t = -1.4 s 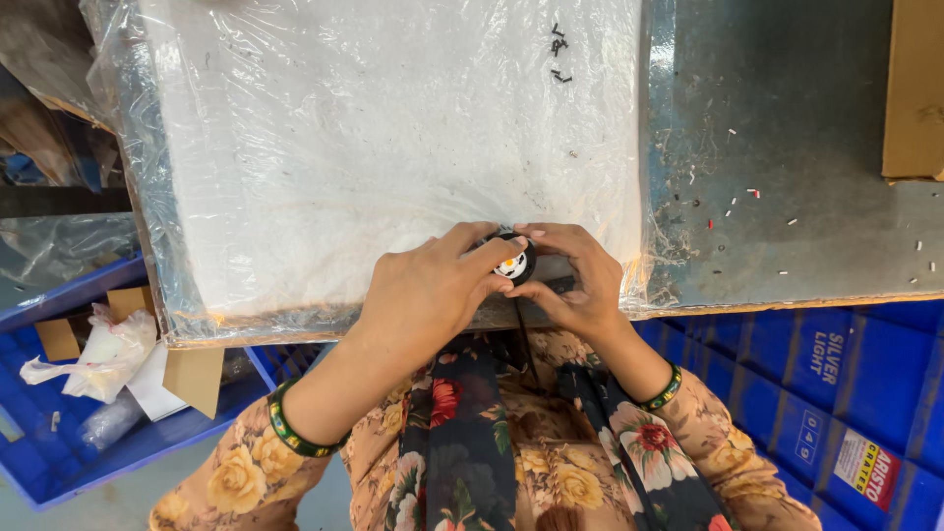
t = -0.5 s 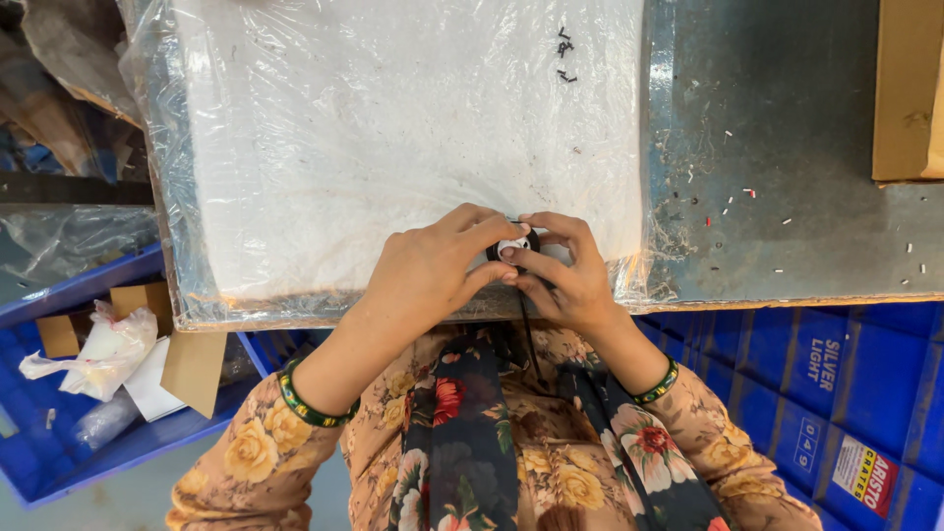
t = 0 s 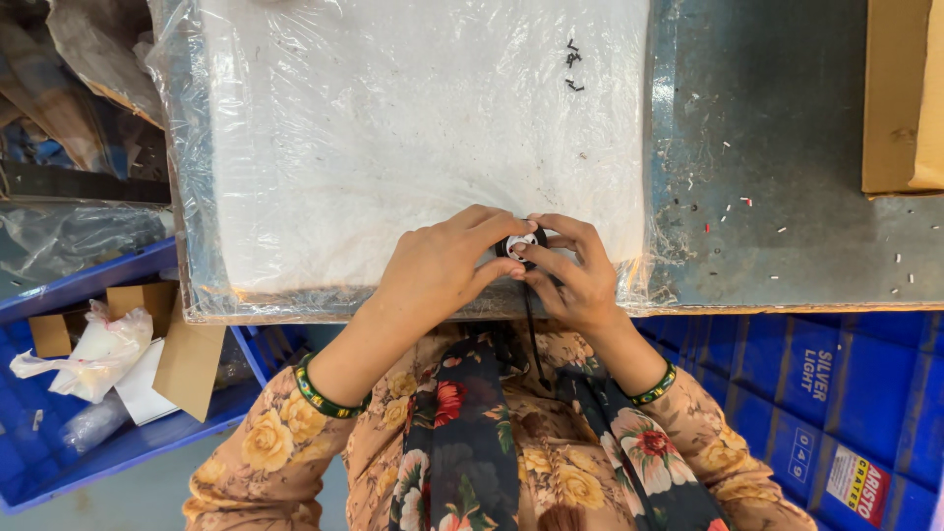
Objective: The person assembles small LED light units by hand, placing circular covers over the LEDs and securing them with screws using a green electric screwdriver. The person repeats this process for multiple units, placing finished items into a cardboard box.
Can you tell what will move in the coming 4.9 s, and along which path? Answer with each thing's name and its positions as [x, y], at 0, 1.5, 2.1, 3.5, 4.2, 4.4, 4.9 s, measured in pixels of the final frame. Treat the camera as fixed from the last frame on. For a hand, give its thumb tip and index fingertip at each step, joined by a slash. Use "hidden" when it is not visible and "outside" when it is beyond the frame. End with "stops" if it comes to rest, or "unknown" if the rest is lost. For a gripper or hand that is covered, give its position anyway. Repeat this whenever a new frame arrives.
right hand: [511, 263]/[519, 240] [559, 239]/[558, 228] [546, 264]/[534, 253] [556, 206]/[553, 203] [557, 190]/[556, 188] [580, 192]/[577, 188] [570, 244]/[568, 237]

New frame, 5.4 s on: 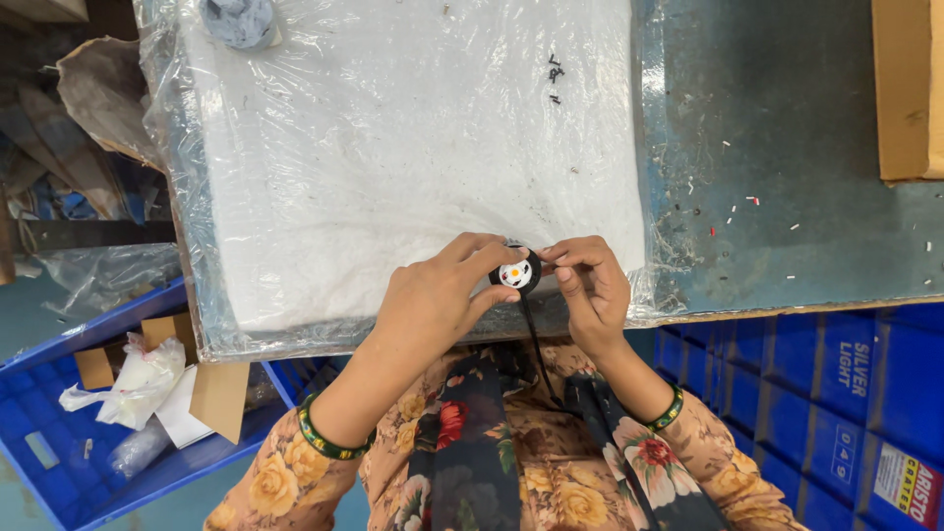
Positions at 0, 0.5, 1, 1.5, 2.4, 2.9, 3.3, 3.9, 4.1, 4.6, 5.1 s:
black round LED unit with white cover and cable: [516, 271] [516, 278] [537, 274] [528, 266] [522, 294] [523, 275] stops
green electric screwdriver: hidden hidden hidden hidden hidden outside [943, 284] [898, 290] [895, 289] [881, 322] [887, 318]
left hand: [518, 295]/[516, 252] [520, 302]/[517, 260] [540, 312]/[544, 261] [525, 309]/[527, 261] [526, 320]/[520, 276] [527, 300]/[523, 256] stops

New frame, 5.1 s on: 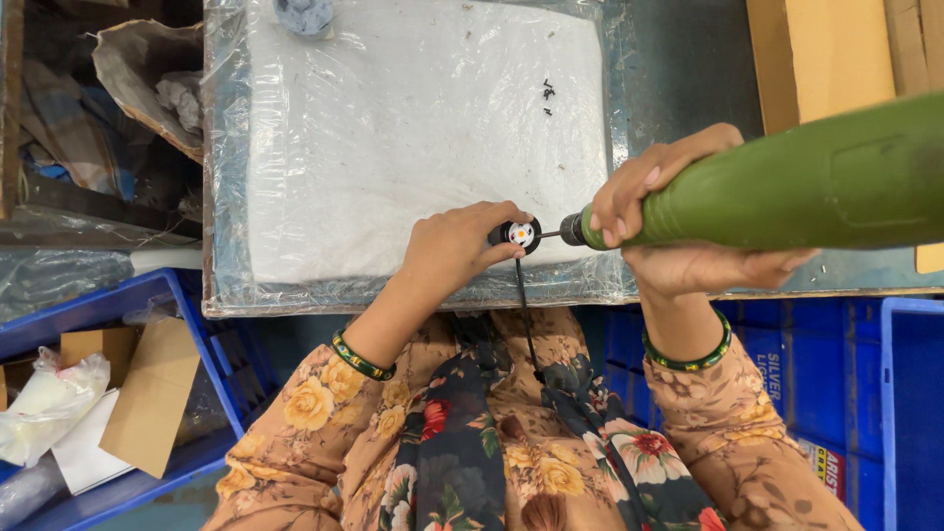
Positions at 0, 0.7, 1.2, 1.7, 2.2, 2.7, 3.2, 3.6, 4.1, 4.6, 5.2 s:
green electric screwdriver: [789, 187] [788, 170] [791, 83] [802, 79] [789, 150] [776, 178] [769, 172] [762, 180] [771, 151] outside hidden
right hand: [828, 265]/[669, 182] [847, 248]/[676, 175] [939, 163]/[717, 107] outside/[726, 92] outside/[728, 146] [889, 182]/[707, 178] [923, 232]/[688, 174] [881, 243]/[668, 173] [895, 215]/[685, 152] [851, 34]/outside [539, 186]/[540, 160]

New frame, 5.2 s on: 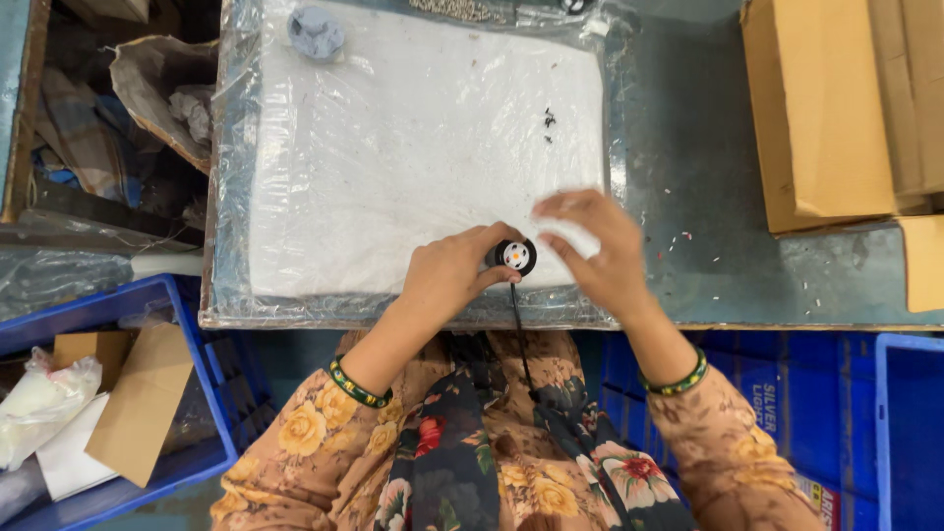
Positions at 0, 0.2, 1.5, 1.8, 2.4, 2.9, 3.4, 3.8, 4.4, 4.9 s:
black round LED unit with white cover and cable: [515, 255] [510, 255] [563, 338] [574, 364] [575, 416] [576, 432] [578, 436] [547, 376] [520, 284] [520, 284]
left hand: [520, 277]/[513, 239] [519, 273]/[511, 239] [565, 373]/[544, 310] [574, 409]/[555, 336] [563, 442]/[566, 370] [559, 452]/[568, 382] [565, 458]/[567, 388] [547, 389]/[544, 335] [507, 306]/[515, 259] [509, 303]/[522, 254]
right hand: [539, 226]/[542, 203] [526, 272]/[512, 251] [586, 364]/[552, 321] [600, 386]/[564, 351] [593, 457]/[571, 407] [593, 461]/[574, 434] [590, 476]/[576, 431] [563, 402]/[547, 365] [517, 307]/[513, 266] [520, 302]/[516, 264]

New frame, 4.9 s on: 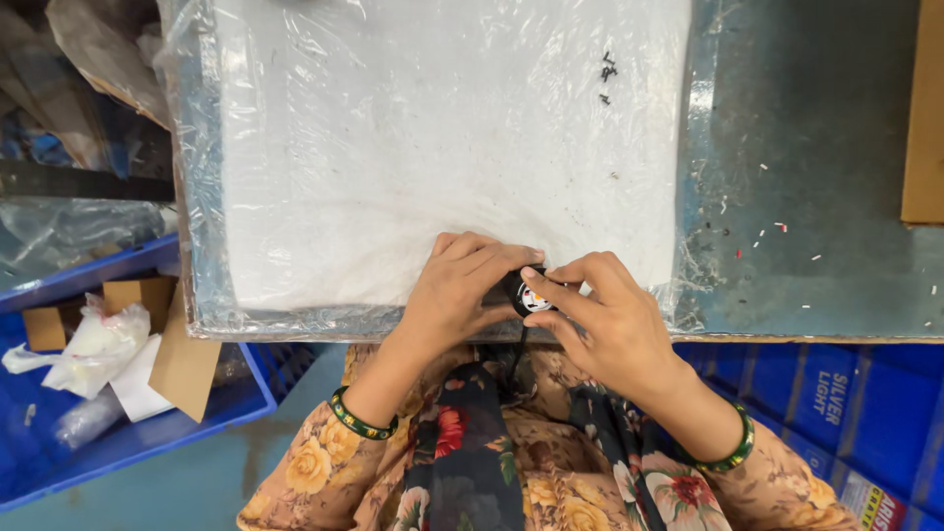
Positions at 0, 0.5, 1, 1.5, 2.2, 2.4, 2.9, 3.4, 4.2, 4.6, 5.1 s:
left hand: [522, 311]/[535, 256] [523, 318]/[535, 248] [531, 309]/[533, 262] [537, 314]/[538, 262] [534, 318]/[535, 274] [538, 315]/[540, 273] [540, 311]/[544, 272] [538, 312]/[543, 269] [531, 309]/[543, 260] [530, 309]/[536, 257] [527, 313]/[526, 239]
right hand: [531, 318]/[525, 273] [536, 317]/[532, 270] [532, 311]/[578, 243] [542, 307]/[540, 289] [532, 322]/[571, 266] [528, 312]/[559, 253] [532, 303]/[553, 259] [526, 306]/[536, 287] [531, 313]/[544, 278] [535, 306]/[533, 268] [538, 302]/[526, 260]

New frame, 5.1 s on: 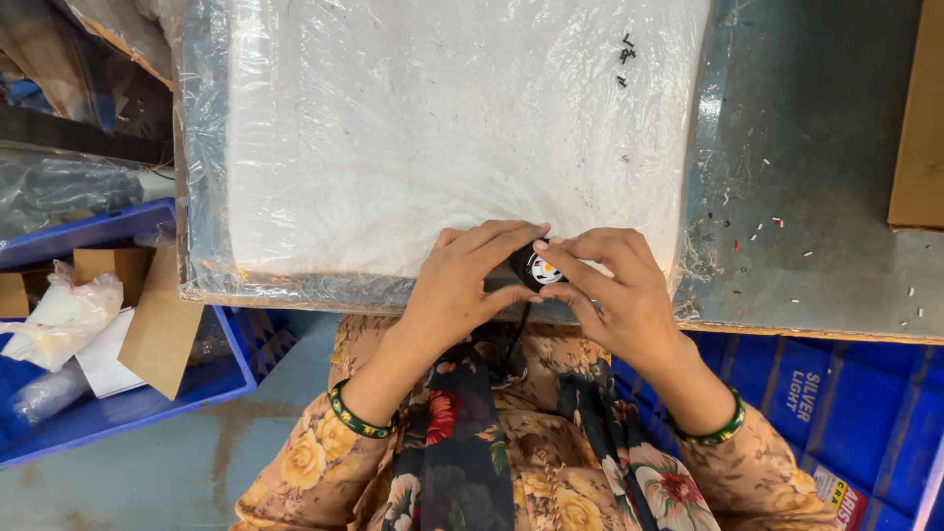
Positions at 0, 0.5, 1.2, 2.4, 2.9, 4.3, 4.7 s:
right hand: [549, 290]/[540, 246] [546, 288]/[533, 249] [540, 290]/[534, 245] [553, 287]/[524, 253] stops

